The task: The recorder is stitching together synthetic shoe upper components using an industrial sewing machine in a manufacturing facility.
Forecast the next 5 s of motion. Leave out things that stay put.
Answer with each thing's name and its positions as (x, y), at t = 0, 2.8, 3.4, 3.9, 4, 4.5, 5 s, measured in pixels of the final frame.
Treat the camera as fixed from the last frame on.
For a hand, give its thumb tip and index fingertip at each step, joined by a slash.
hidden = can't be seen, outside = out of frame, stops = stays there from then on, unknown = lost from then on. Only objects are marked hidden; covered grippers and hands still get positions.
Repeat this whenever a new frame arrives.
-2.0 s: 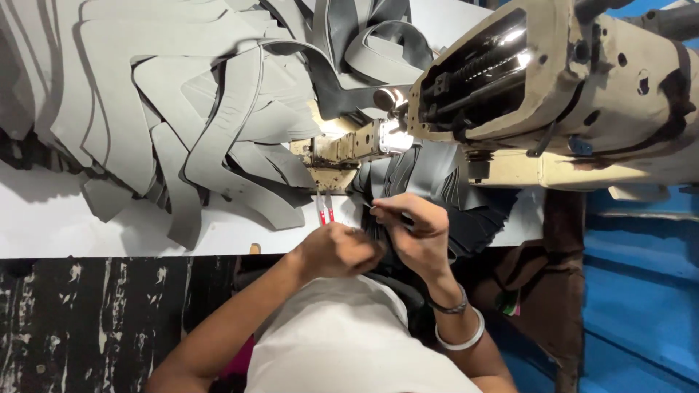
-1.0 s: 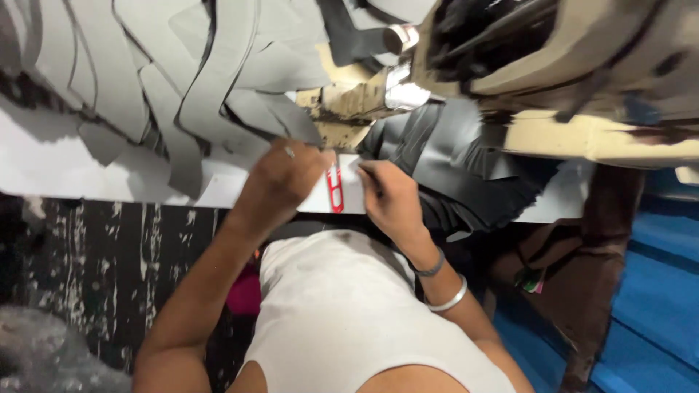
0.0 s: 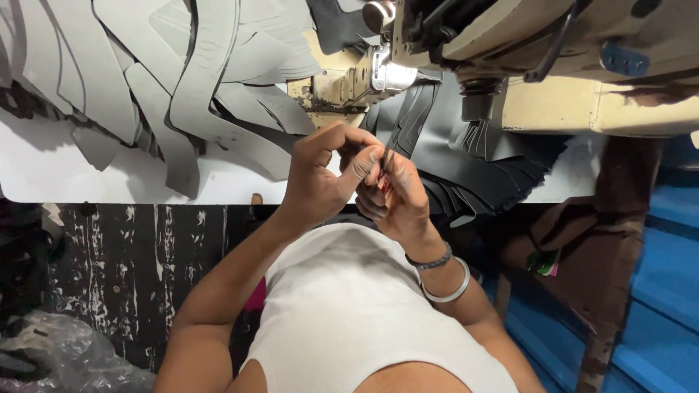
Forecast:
red thread snips: (383, 183) (339, 178) stops
thin sewing thread: hidden hidden hidden (383, 65) (383, 65) (381, 58) (379, 51)
left hand: (376, 151)/(372, 149) (382, 47)/(378, 42) (379, 48)/(376, 41) (378, 47)/(374, 42) (377, 48)/(374, 43) (381, 49)/(374, 40) (372, 45)/(365, 18)

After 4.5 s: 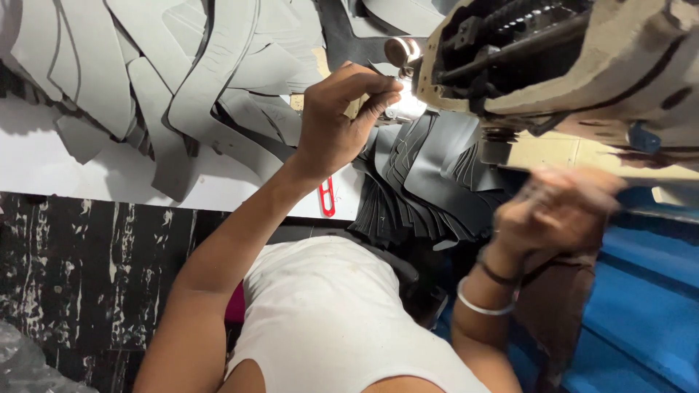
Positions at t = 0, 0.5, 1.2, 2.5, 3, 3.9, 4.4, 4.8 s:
thin sewing thread: (399, 103) (398, 97) hidden (417, 144) (412, 144) (405, 160) (392, 156) (402, 175)
left hand: (399, 96)/(396, 87) (393, 91)/(391, 67) (397, 48)/(390, 58) (398, 159)/(404, 160) (401, 167)/(399, 169) (388, 220)/(379, 219) (379, 195)/(374, 193) (379, 180)/(384, 181)
right hand: (553, 182)/(593, 172) (505, 95)/(494, 83) (372, 185)/(370, 185) (669, 172)/(682, 162) unknown

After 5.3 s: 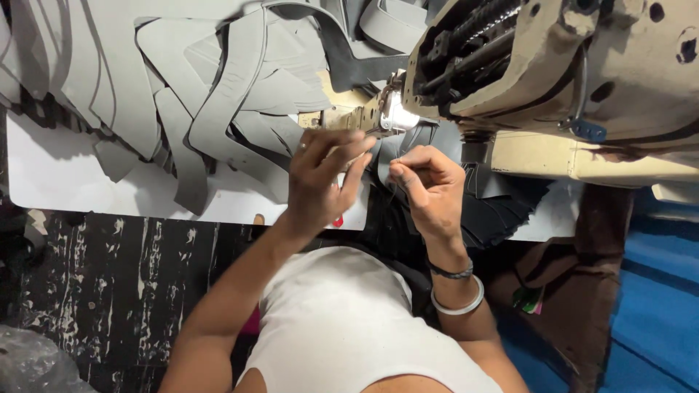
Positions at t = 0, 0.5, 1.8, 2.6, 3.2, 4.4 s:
red thread snips: (337, 219) (337, 219) (347, 200) (358, 191) stops
light grey curved shoe piece: (218, 112) (218, 112) (218, 112) (238, 81) (354, 104) (372, 127)
dark curved lining piece: hidden hidden hidden (434, 170) hidden (354, 79)
left hand: (371, 158)/(373, 146) (371, 159)/(379, 160) (346, 189)/(352, 182) (236, 109)/(209, 81) (359, 114)/(367, 80) (366, 153)/(369, 133)
right hand: (395, 164)/(399, 165) (398, 172)/(403, 173) (371, 172)/(385, 157) (518, 173)/(523, 164) (393, 117)/(401, 107) (468, 135)/(481, 135)

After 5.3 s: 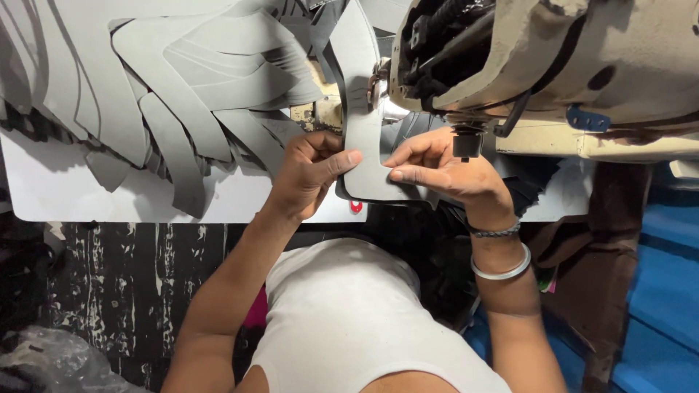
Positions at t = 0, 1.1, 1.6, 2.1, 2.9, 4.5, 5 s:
light grey curved shoe piece: (364, 147) (359, 99) (356, 116) (356, 103) (349, 38) (347, 47) (347, 47)
dark curved lining piece: (340, 120) (335, 99) (343, 64) (340, 70) hidden hidden hidden
dark curved lining piece: hidden hidden hidden hidden hidden (440, 172) (449, 154)
left hand: (352, 157)/(351, 155) (349, 116)/(345, 112) (342, 115)/(334, 80) (333, 143)/(341, 130) (363, 84)/(354, 52) (141, 72)/(95, 50) unknown
right hand: (395, 176)/(386, 169) (398, 136)/(408, 119) (369, 158)/(368, 146) (361, 157)/(363, 154) (383, 124)/(372, 135) (458, 180)/(474, 171) (497, 160)/(509, 155)

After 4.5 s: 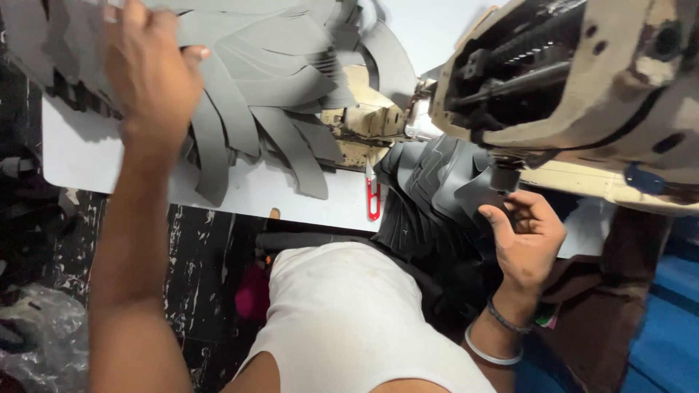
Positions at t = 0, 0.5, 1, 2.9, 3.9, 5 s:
dark curved lining piece: (464, 194) (476, 178) (464, 184) stops
large stack of grey shoe pieces: (202, 66) (202, 66) hidden (226, 82) (236, 102) (217, 72)
right hand: (486, 204)/(503, 199) (526, 191)/(539, 188) (324, 173)/(342, 141) (251, 169)/(267, 139) (256, 161)/(261, 144) (198, 145)/(237, 88)

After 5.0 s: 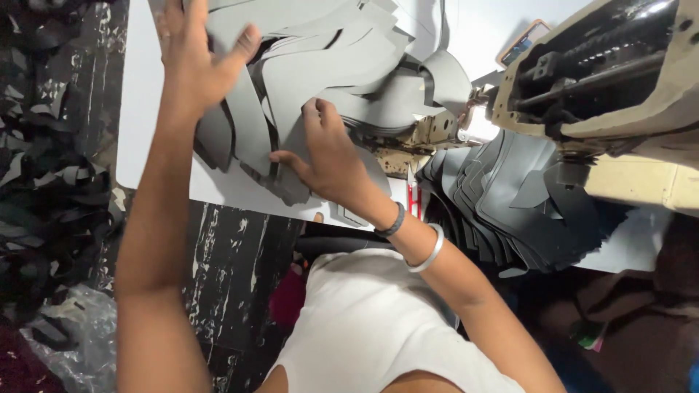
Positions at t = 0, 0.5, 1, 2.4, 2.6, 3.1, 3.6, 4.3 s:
large stack of grey shoe pieces: (295, 82) (298, 84) (298, 92) (293, 90) (294, 88) (289, 85) (272, 64) (248, 62)
small bundle of grey shoe pieces: hidden hidden (366, 149) (370, 161) (373, 137) (367, 133) (374, 160) (360, 143)
left hand: (256, 40)/outside (281, 84)/outside (286, 79)/outside (286, 81)/outside (285, 86)/(243, 2) (305, 109)/(245, 6) (279, 99)/outside (259, 178)/(297, 101)
right hand: (274, 150)/(311, 96) (349, 163)/(371, 131) (353, 131)/(355, 146) (338, 120)/(328, 121) (322, 122)/(322, 134) (326, 115)/(327, 114) (377, 177)/(365, 161) (353, 196)/(344, 176)

